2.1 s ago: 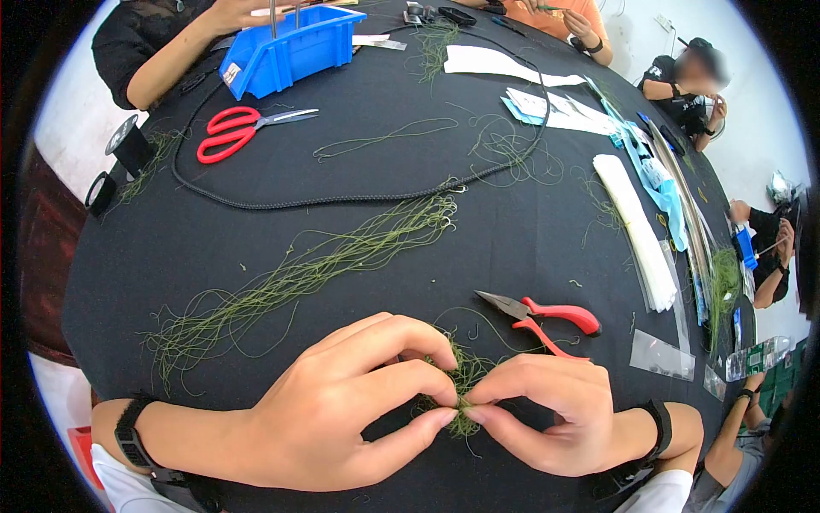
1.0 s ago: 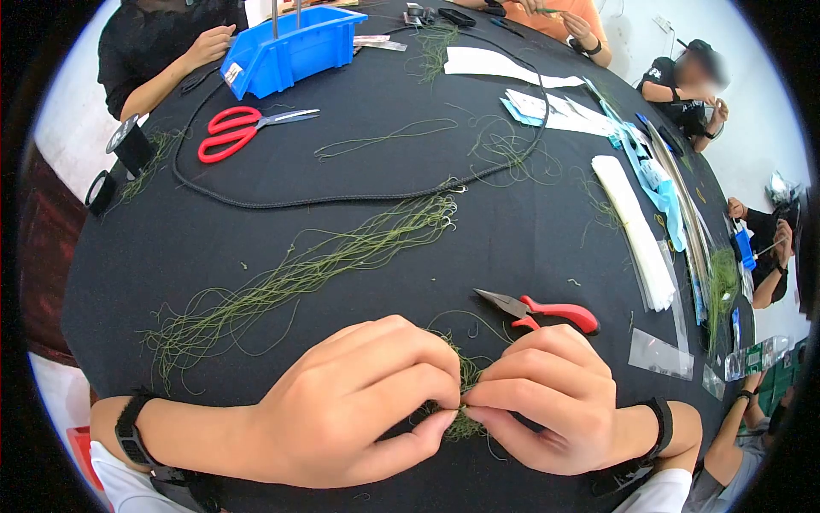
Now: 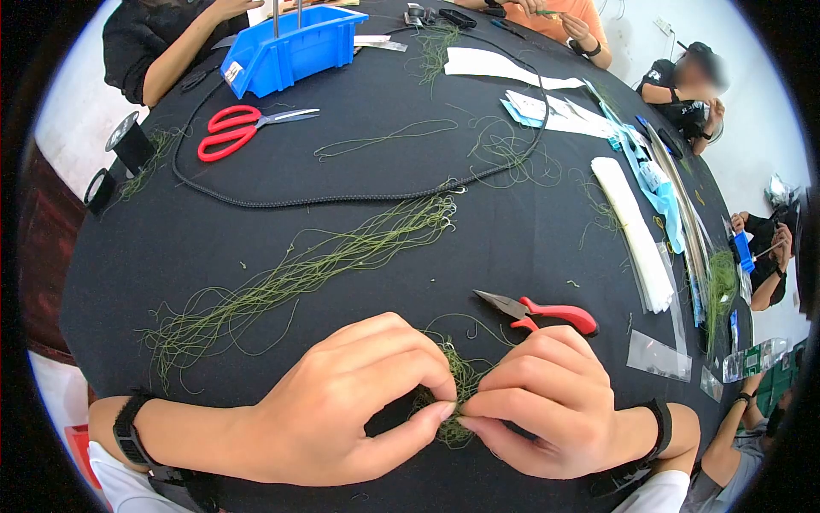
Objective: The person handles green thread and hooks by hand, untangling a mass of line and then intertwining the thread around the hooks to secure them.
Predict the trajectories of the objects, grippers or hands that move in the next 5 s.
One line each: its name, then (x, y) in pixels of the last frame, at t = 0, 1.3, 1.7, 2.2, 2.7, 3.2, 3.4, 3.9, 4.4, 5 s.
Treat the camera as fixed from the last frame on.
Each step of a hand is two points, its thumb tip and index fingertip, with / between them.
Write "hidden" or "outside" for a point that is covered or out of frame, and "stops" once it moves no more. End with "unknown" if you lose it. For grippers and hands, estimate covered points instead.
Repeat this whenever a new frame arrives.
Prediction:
tangled clump of green line: (457, 392) (469, 406) (470, 401) (463, 397) (463, 397) (457, 380) (457, 381) (452, 383) (453, 393) (447, 395)
single green line with hooks: hidden hidden hidden hidden hidden hidden (489, 391) (514, 422) (590, 389) (689, 318)
left hand: (438, 411)/(443, 399) (454, 436)/(467, 416) (452, 433)/(466, 422) (450, 436)/(467, 411) (452, 416)/(460, 403) (446, 415)/(450, 402) (446, 418)/(452, 401) (441, 415)/(455, 397) (436, 417)/(436, 407) (463, 473)/(528, 287)
right hand: (475, 417)/(475, 407) (480, 420)/(473, 405) (492, 401)/(493, 387) (496, 403)/(494, 396) (488, 405)/(486, 394) (491, 411)/(488, 396) (512, 405)/(501, 397) (540, 427)/(544, 417) (791, 294)/(786, 281) unknown

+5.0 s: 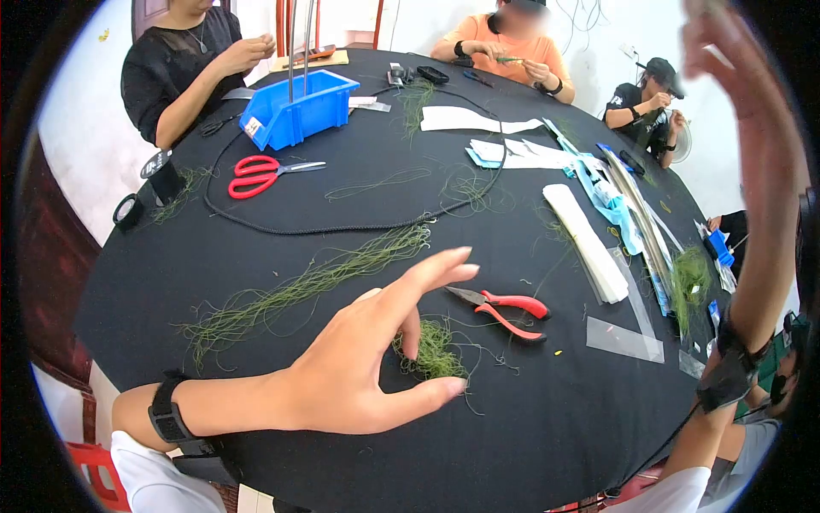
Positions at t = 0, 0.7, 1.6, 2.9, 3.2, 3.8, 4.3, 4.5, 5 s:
tangled clump of green line: (433, 350) (433, 350) (433, 350) (435, 361) (454, 345) (480, 325) (458, 367) (455, 369) (448, 355)
single green line with hooks: (564, 254) (400, 201) (316, 277) hidden hidden hidden hidden hidden hidden
left hand: (440, 388)/(458, 250) (272, 309)/(285, 322) (202, 338)/(200, 312) (419, 341)/(417, 338) (398, 319)/(395, 321) (374, 286)/(374, 293) (442, 371)/(448, 344) (437, 366)/(435, 358) (420, 344)/(423, 344)
right hand: (693, 124)/(687, 124) (547, 112)/(541, 119) (447, 228)/(436, 227) (466, 360)/(473, 351) (492, 341)/(494, 348) (523, 305)/(514, 321) (479, 360)/(475, 360) (477, 358)/(472, 357) (514, 311)/(502, 317)

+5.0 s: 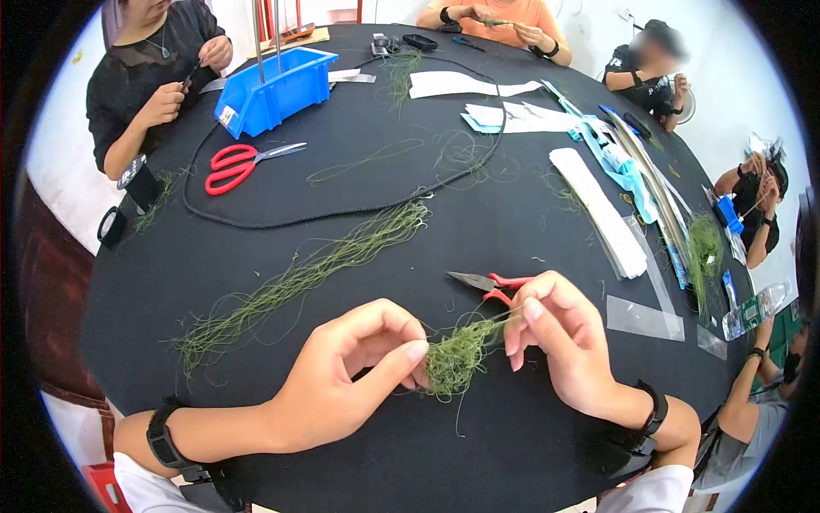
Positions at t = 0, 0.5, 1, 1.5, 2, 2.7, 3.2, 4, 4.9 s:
tangled clump of green line: (455, 359) (453, 351) (421, 366) (416, 364) (417, 364) (417, 366) (419, 371) (429, 372) (436, 370)
left hand: (420, 352)/(424, 349) (417, 351)/(418, 347) (397, 324)/(398, 324) (414, 346)/(412, 335) (423, 372)/(426, 347) (415, 370)/(409, 356) (424, 375)/(416, 358) (424, 366)/(422, 345) (423, 375)/(431, 355)
right hand: (530, 303)/(516, 309) (586, 235)/(569, 253) (552, 272)/(549, 275) (577, 268)/(580, 268) (592, 266)/(592, 264) (582, 258)/(581, 251) (467, 367)/(462, 351) (465, 368)/(449, 366) (465, 371)/(444, 364)

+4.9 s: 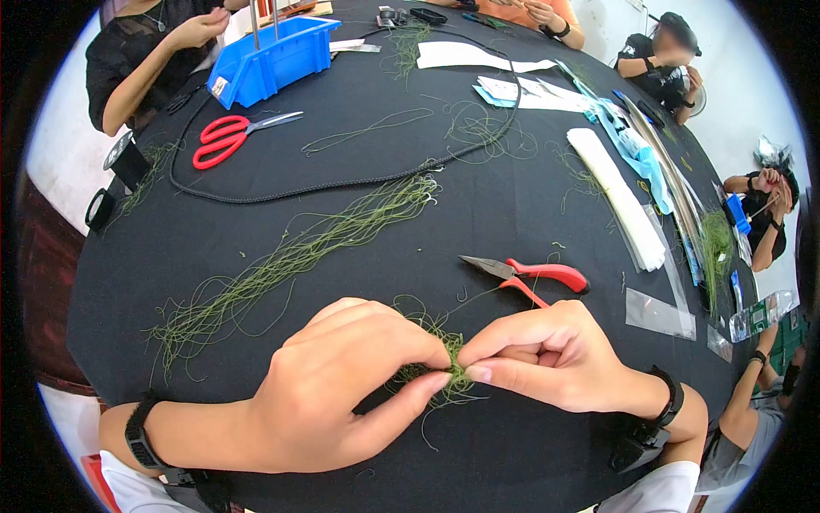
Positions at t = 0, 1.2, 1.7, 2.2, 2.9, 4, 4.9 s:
right hand: (479, 375)/(455, 366) (476, 384)/(442, 361) (476, 382)/(453, 370) (473, 390)/(457, 381) (472, 392)/(462, 388) (474, 375)/(450, 373) (479, 374)/(447, 368)

